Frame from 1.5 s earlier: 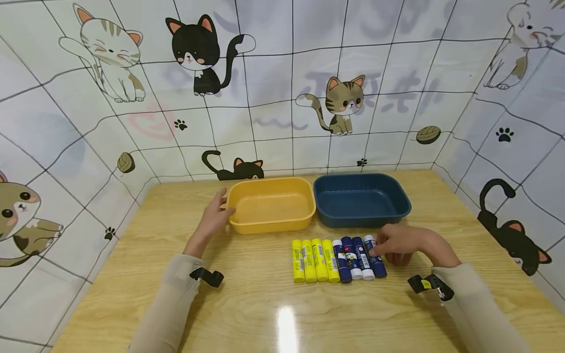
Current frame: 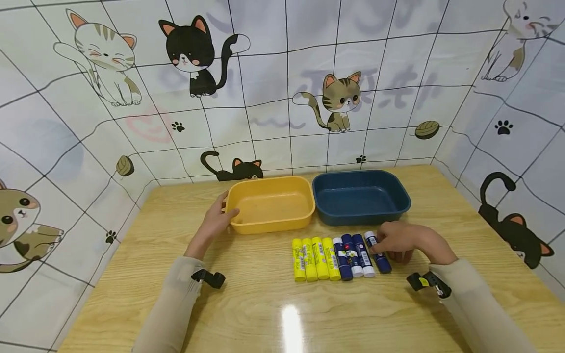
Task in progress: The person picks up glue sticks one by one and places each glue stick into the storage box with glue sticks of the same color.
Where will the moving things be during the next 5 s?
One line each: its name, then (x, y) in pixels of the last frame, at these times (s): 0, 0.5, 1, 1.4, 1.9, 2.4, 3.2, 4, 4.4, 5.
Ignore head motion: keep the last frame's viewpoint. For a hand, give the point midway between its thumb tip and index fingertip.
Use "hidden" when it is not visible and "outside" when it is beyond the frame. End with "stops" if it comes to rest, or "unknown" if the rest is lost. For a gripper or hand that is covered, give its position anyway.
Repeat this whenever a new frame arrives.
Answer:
dark blue glue stick with white end: (378, 252) (378, 253) (382, 243) (378, 234) (377, 212) (382, 201) (382, 183) (383, 180) (384, 184) (383, 190)
right hand: (379, 254) (379, 255) (379, 243) (377, 235) (380, 215) (386, 200) (383, 180) (381, 173) (382, 180) (382, 185)

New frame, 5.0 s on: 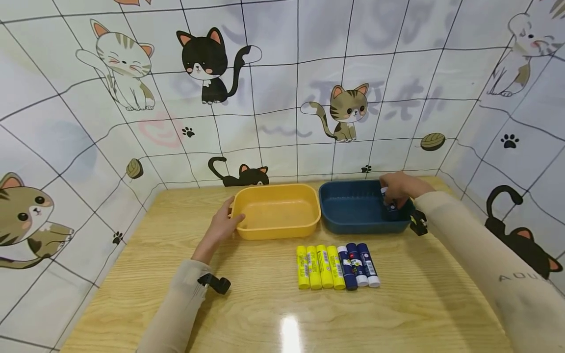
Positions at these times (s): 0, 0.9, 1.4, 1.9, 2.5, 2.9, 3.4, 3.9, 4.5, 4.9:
right hand: (387, 194) (386, 199) (382, 192) (377, 200) (373, 242) (367, 248) (363, 251) stops

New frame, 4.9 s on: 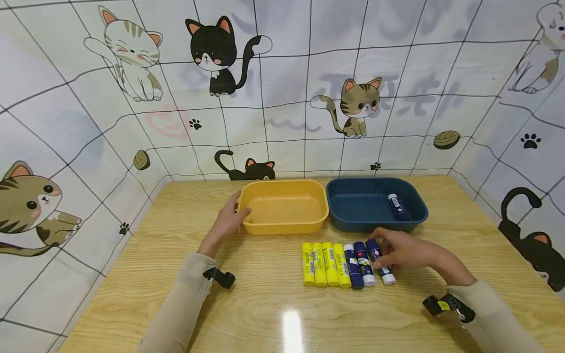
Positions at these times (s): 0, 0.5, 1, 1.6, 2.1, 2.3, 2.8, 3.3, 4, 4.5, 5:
dark blue glue stick with white end: (380, 262) (382, 261) (383, 261) (384, 259) (384, 256) (383, 252) (383, 248) (384, 243) (383, 236) (382, 224) (384, 208)
right hand: (374, 253) (375, 253) (377, 252) (377, 252) (377, 248) (378, 244) (377, 239) (378, 234) (378, 227) (377, 214) (380, 198)

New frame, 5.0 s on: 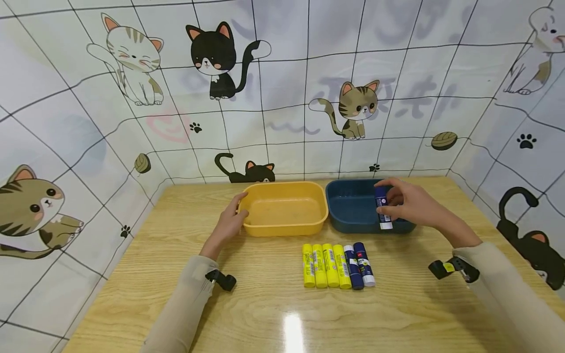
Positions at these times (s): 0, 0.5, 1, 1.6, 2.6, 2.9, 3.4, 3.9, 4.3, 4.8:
dark blue glue stick with white end: (383, 208) (389, 197) (390, 198) (389, 204) (393, 208) (393, 209) (382, 210) stops
right hand: (379, 199) (387, 190) (385, 192) (385, 198) (387, 200) (386, 201) (383, 197) (380, 198) (371, 226) (366, 244)

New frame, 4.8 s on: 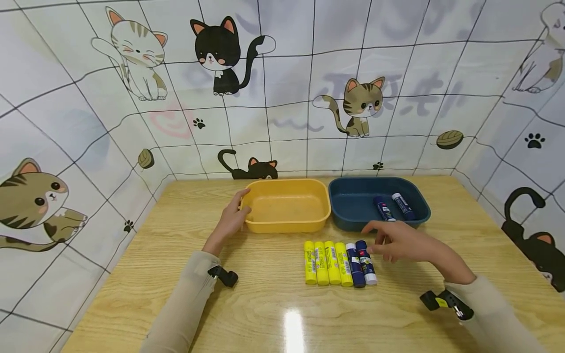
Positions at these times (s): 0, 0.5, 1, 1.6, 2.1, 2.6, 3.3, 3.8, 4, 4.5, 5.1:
dark blue glue stick with white end: (366, 262) (366, 262) (366, 262) (366, 262) (368, 262) (370, 259) (373, 255) (373, 250) (372, 246) (372, 241) (375, 231)
right hand: (369, 243) (365, 245) (366, 249) (365, 251) (366, 253) (368, 249) (370, 248) (370, 242) (368, 239) (365, 232) (369, 222)

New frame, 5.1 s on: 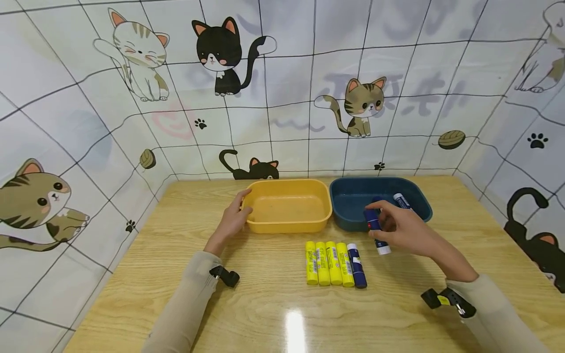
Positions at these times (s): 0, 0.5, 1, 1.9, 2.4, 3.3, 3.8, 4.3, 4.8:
dark blue glue stick with white end: (377, 231) (384, 206) (376, 190) (372, 202) (381, 206) (388, 208) stops
right hand: (371, 222) (379, 196) (371, 182) (367, 196) (376, 198) (383, 200) (381, 198) (378, 193) (369, 202)

